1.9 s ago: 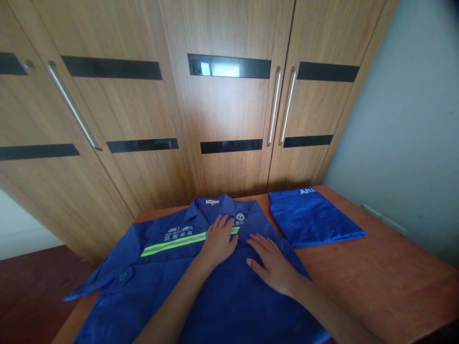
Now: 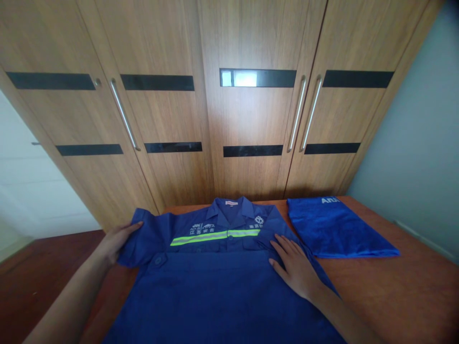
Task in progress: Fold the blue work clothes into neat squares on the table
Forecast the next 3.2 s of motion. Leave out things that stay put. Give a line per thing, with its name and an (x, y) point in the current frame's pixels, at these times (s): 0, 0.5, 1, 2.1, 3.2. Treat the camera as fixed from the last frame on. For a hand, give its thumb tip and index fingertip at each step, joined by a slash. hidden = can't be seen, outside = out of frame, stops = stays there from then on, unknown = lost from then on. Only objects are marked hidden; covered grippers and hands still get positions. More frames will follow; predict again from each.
blue work shirt with reflective stripe: (226, 274) (228, 276) (228, 274) (228, 270) (231, 283)
left hand: (145, 225)/(150, 224) (189, 248)/(188, 246) (193, 260)/(193, 240) (189, 212)/(188, 210) unknown

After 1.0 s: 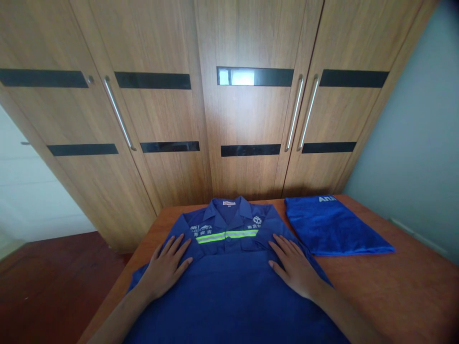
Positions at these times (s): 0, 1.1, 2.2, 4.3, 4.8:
blue work shirt with reflective stripe: (226, 274) (226, 270) (229, 283) (230, 302) (231, 303)
left hand: (191, 260)/(190, 241) (186, 212)/(185, 210) unknown
right hand: (271, 263)/(268, 243) (269, 206)/(267, 200) (303, 242)/(296, 244) (294, 343)/(263, 313) outside/(264, 314)

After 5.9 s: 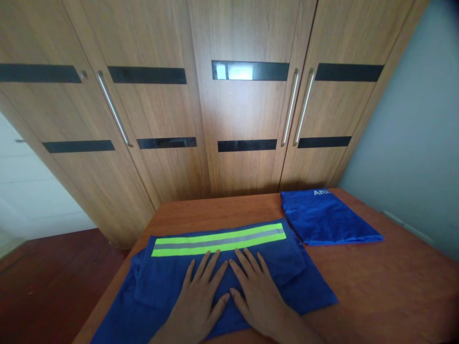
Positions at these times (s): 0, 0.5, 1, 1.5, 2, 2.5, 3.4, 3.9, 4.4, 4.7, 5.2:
blue work shirt with reflective stripe: (221, 279) (221, 273) (221, 273) (221, 273) (221, 274) (222, 271) (235, 264) (239, 269) (235, 270) (228, 275) (219, 277)
left hand: (226, 295)/(231, 264) (226, 261)/(228, 237) (225, 267)/(226, 243) (225, 299)/(231, 264) (236, 260)/(231, 236) (235, 250)/(232, 234) (256, 315)/(263, 287) (282, 322)/(279, 285) (198, 299)/(201, 267) (179, 284)/(189, 273) (191, 271)/(196, 273)
right hand: (235, 291)/(229, 263) (234, 255)/(233, 235) (242, 261)/(245, 237) (275, 273)/(271, 250) (307, 249)/(298, 253) (292, 240)/(283, 235) (288, 214)/(281, 210) (276, 216)/(273, 207) (206, 257)/(216, 224) (189, 283)/(195, 255) (254, 322)/(235, 278)

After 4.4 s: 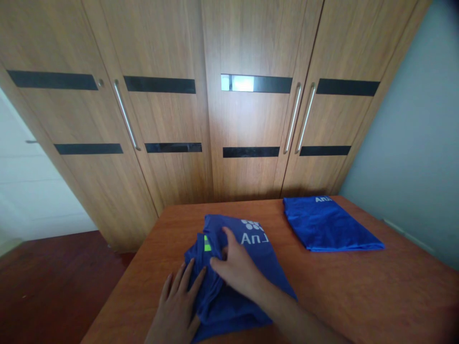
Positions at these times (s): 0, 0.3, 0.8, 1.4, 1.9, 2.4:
blue work shirt with reflective stripe: (240, 274) (233, 279) (225, 280) stops
left hand: (203, 303)/(207, 271) (185, 287)/(194, 277) (198, 273)/(202, 276) (188, 267)/(198, 269) (188, 271)/(182, 250) (222, 266)/(218, 241)
right hand: (214, 260)/(222, 228) (197, 285)/(201, 258) (261, 326)/(241, 281) (290, 307)/(266, 272) (286, 305)/(265, 273) (232, 268)/(234, 240)

